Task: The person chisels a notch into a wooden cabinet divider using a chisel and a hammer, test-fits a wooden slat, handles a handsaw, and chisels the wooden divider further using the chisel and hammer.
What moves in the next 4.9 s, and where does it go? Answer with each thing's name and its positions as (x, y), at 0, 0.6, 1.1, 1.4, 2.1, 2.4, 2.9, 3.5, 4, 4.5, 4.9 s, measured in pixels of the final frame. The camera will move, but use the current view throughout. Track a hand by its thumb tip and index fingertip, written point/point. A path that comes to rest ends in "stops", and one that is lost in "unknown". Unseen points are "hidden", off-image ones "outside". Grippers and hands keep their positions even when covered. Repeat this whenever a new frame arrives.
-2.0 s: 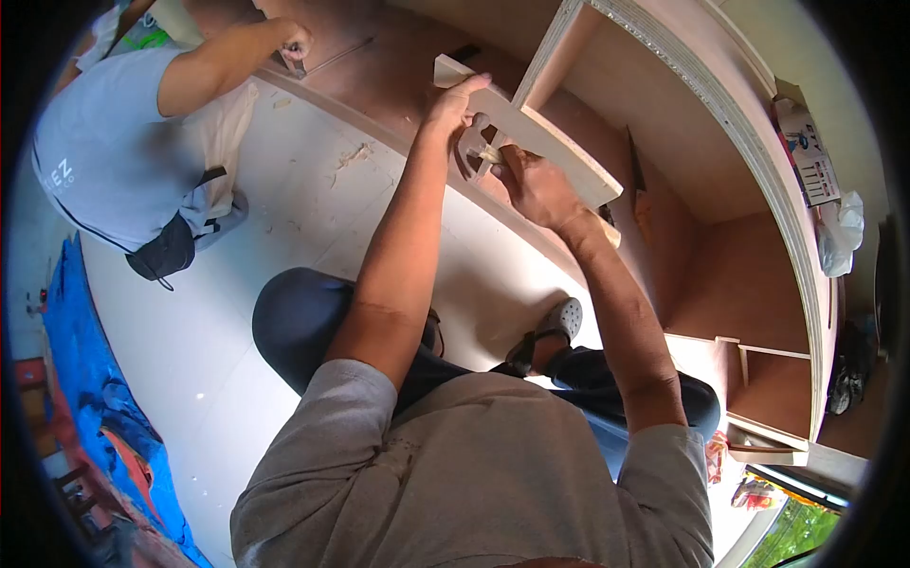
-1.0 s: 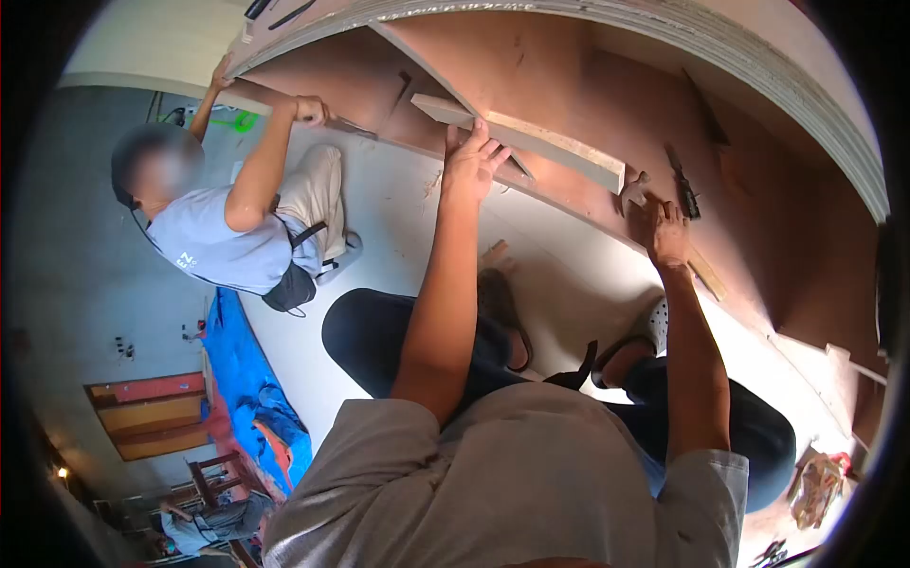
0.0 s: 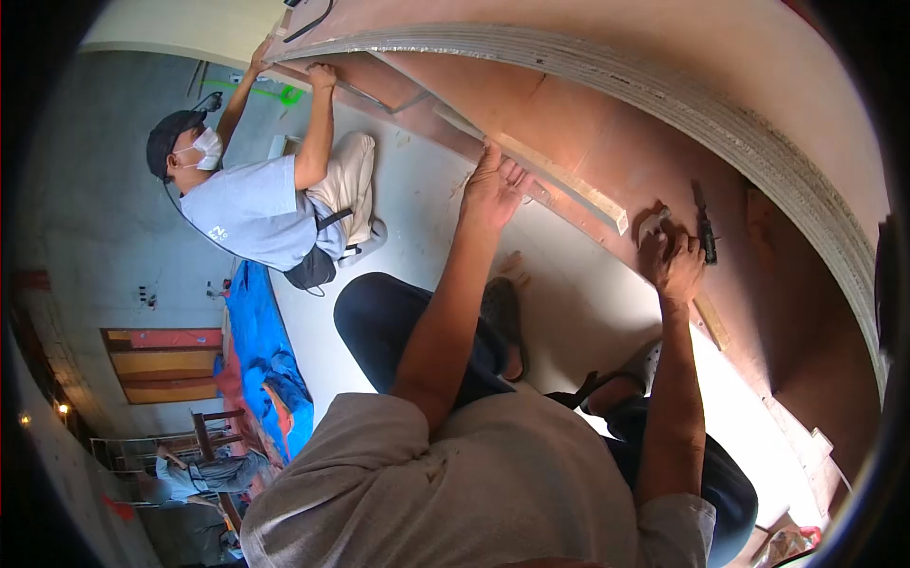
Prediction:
claw hammer with wooden handle: (682, 274) (682, 274) (682, 274) (682, 274) (682, 274) (682, 274) (682, 274) (661, 276) (654, 269) (597, 303) (636, 300)
left hand: (486, 138)/(505, 142) (478, 137)/(496, 131) (491, 144)/(496, 133) (490, 145)/(497, 135) (488, 138)/(496, 134) (510, 158)/(512, 149) (511, 155)/(511, 154) (527, 176)/(514, 163) (538, 185)/(512, 155) (519, 189)/(526, 181) (587, 263)/(585, 261)
right hand: (665, 236)/(680, 234) (626, 201)/(615, 188) (594, 208)/(603, 188) (591, 204)/(597, 192) (592, 220)/(608, 179) (630, 214)/(627, 182) (662, 203)/(650, 194) (687, 297)/(687, 303) (663, 297)/(666, 296) (630, 218)/(643, 229) (670, 333)/(676, 334)

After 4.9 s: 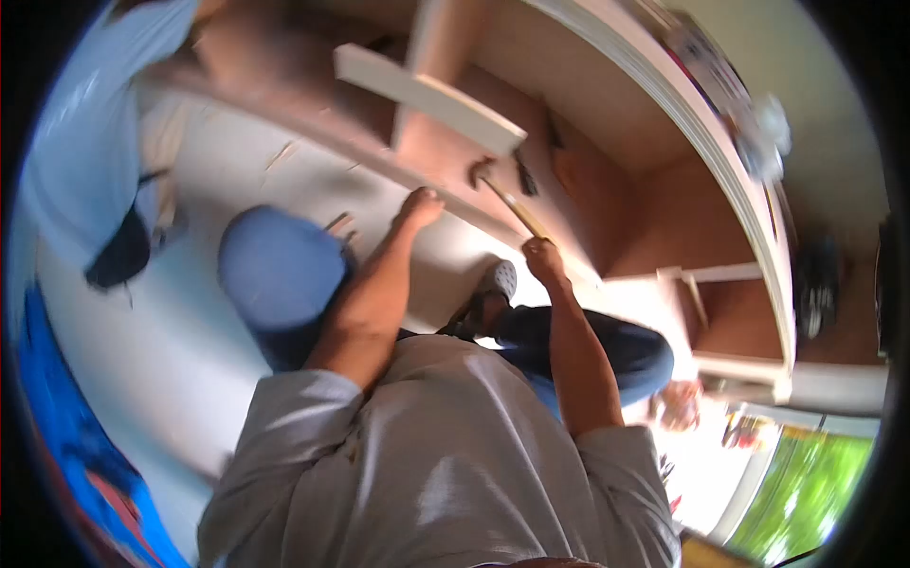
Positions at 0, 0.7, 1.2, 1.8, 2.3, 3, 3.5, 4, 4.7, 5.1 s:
claw hammer with wooden handle: (513, 206) (552, 252) (537, 225) (525, 204) (509, 203) (641, 320) (605, 340) (647, 299) stops
left hand: (438, 203)/(430, 204) (579, 238)/(565, 213) (556, 285)/(553, 263) (517, 309)/(520, 284) (511, 279)/(517, 250) (539, 239)/(533, 230) (527, 181)/(534, 176) (573, 237)/(572, 231) (691, 281)/(679, 263) (690, 272)/(681, 266)
right hand: (523, 242)/(525, 244) (510, 259)/(513, 258) (538, 239)/(537, 234) (546, 230)/(546, 228) (517, 212)/(521, 205) (643, 339)/(652, 338) (597, 349)/(600, 348) (650, 308)/(648, 312) (524, 437)/(517, 438) (546, 427)/(539, 427)

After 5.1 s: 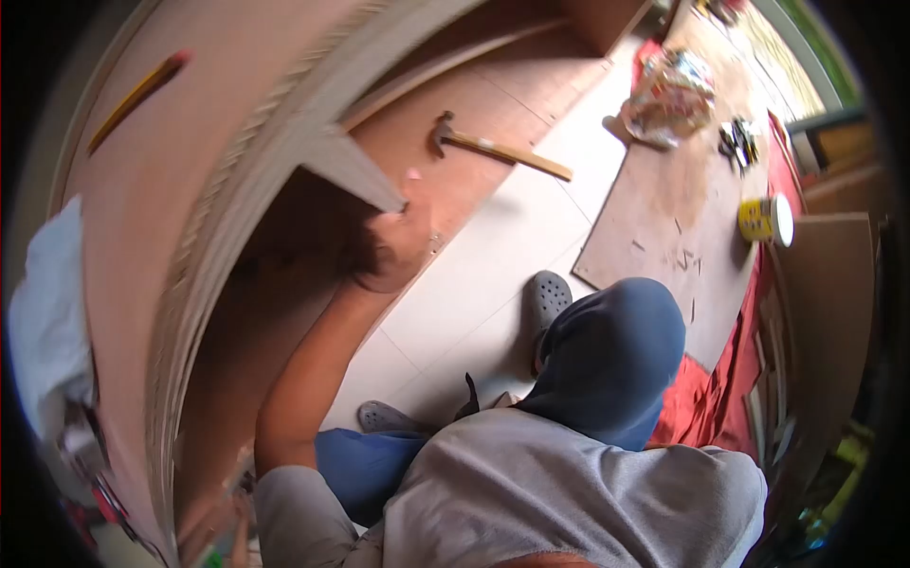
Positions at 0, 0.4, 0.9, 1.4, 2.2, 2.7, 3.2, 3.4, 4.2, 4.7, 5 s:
handsaw with orange handle: (252, 271) (252, 271) (252, 271) (252, 271) hidden hidden (336, 305) (443, 303) (574, 202) (506, 163) (515, 149)
left hand: (419, 181)/(406, 188) (418, 182)/(404, 217) (403, 169)/(410, 178) (402, 177)/(393, 215) (304, 295)/(300, 300) (320, 283)/(316, 288) (314, 310)/(311, 313) (459, 323)/(436, 313) (450, 266)/(466, 239) (437, 210)/(437, 214) (488, 154)/(482, 151)
right hand: (590, 369)/(589, 369) (593, 351)/(591, 351) (607, 355)/(603, 356) (629, 340)/(624, 338) (578, 230)/(573, 227) (648, 266)/(644, 265) (697, 167)/(681, 154) (653, 378)/(642, 343) (638, 209)/(611, 179) (572, 155)/(533, 142) (575, 141)/(546, 136)

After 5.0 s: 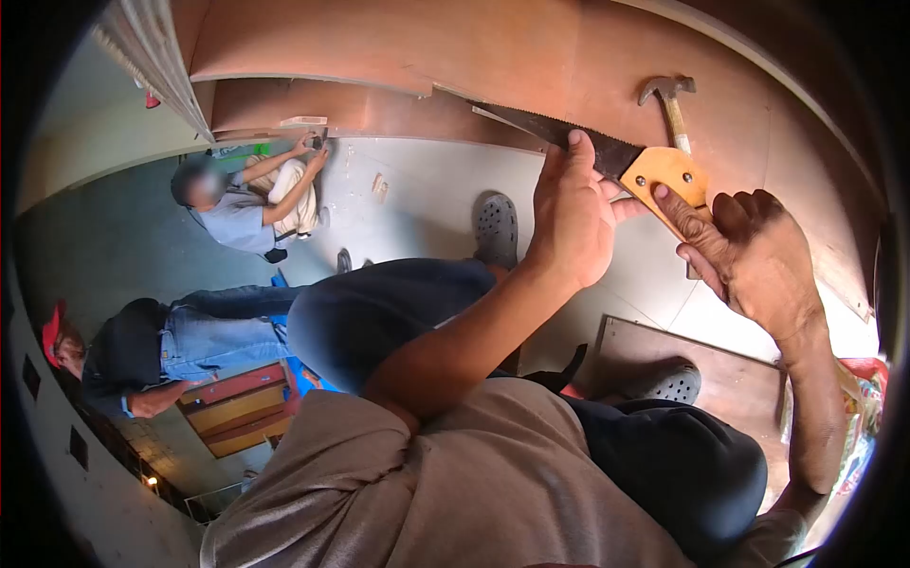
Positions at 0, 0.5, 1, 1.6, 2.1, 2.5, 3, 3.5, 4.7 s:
handsaw with orange handle: (619, 159) (599, 150) (582, 134) (540, 118) (577, 133) (561, 128) (544, 126) (581, 164) (552, 125)
left hand: (576, 125)/(602, 123) (565, 129)/(587, 123) (548, 118)/(570, 115) (510, 101)/(540, 97) (563, 116)/(601, 114) (550, 115)/(586, 109) (527, 130)/(564, 130) (558, 147)/(604, 145) (521, 102)/(559, 107)
right hand: (696, 254)/(662, 195) (678, 235)/(641, 179) (667, 201)/(622, 163) (627, 169)/(584, 136) (648, 193)/(610, 155) (634, 186)/(597, 151) (620, 182)/(580, 146) (644, 241)/(608, 192) (663, 231)/(615, 178)

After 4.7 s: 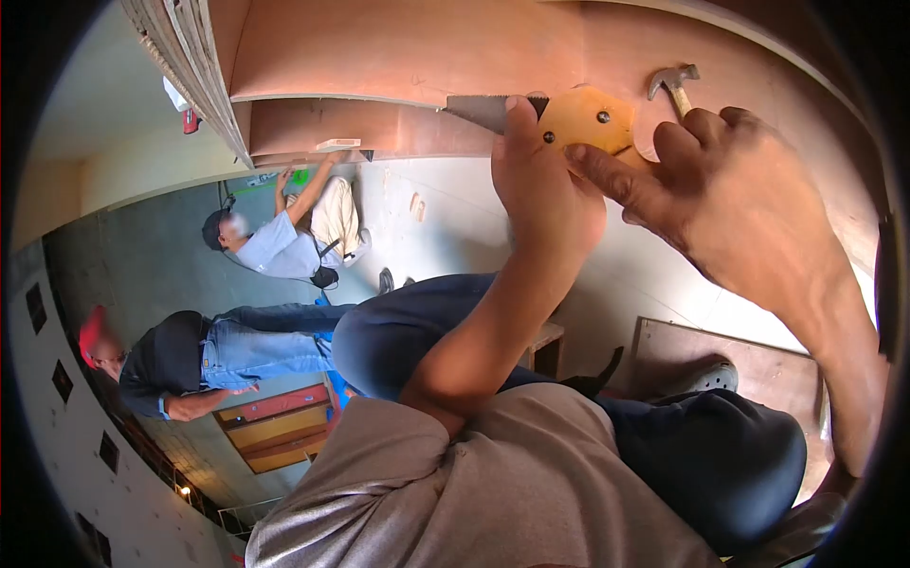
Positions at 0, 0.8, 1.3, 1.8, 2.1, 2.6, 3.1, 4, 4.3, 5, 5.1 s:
handsaw with orange handle: (547, 118) (563, 115) (527, 112) (504, 109) (511, 105) (540, 101) (649, 95) (781, 83) (786, 89) stops
left hand: (515, 99)/(550, 100) (535, 95)/(574, 87) (501, 100)/(537, 81) (475, 95)/(502, 88) (475, 88)/(503, 78) (493, 80)/(518, 75) (592, 73)/(642, 65) (455, 93)/(446, 89) (467, 94)/(465, 108) (391, 222)/(401, 220) (335, 231)/(342, 223)
right hand: (661, 200)/(603, 152) (689, 209)/(635, 156) (641, 179)/(587, 134) (620, 145)/(571, 122) (613, 151)/(555, 101) (637, 155)/(571, 99) (776, 224)/(748, 134) (785, 123)/(779, 90) (793, 182)/(793, 161) (692, 127)/(701, 123) (693, 138)/(700, 139)

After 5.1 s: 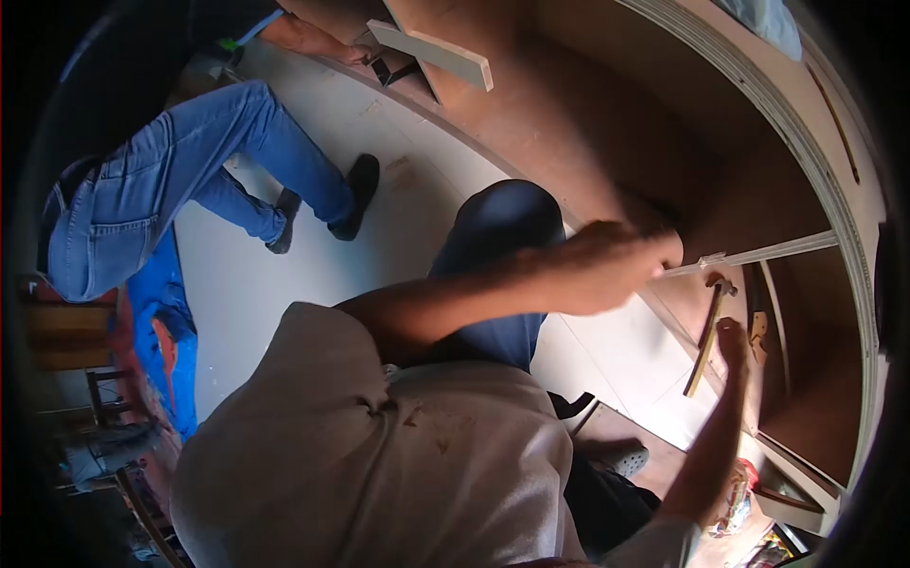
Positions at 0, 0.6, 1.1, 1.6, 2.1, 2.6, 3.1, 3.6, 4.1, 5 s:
claw hammer with wooden handle: (707, 332) (708, 326) (711, 318) (714, 314) (711, 303) (706, 309) (695, 316) (695, 310) (683, 335) (689, 330)
dark-handled chisel: (651, 207) (651, 207) (651, 207) (647, 187) (603, 212) (647, 275) (639, 282) (629, 255) (709, 262) (751, 290)
left hand: (659, 269)/(660, 264) (574, 177)/(571, 167) (634, 211)/(636, 211) (631, 190)/(630, 187) (615, 220)/(613, 221) (651, 283)/(646, 270) (648, 294)/(645, 279) (640, 246)/(630, 260) (708, 263)/(707, 242) (733, 281)/(743, 266)
right hand: (719, 324)/(718, 324) (693, 330)/(695, 340) (704, 327)/(716, 331) (711, 325)/(717, 332) (704, 293)/(698, 301) (709, 293)/(703, 307) (693, 308)/(690, 316) (699, 294)/(695, 299) (689, 321)/(681, 330) (695, 321)/(688, 327)

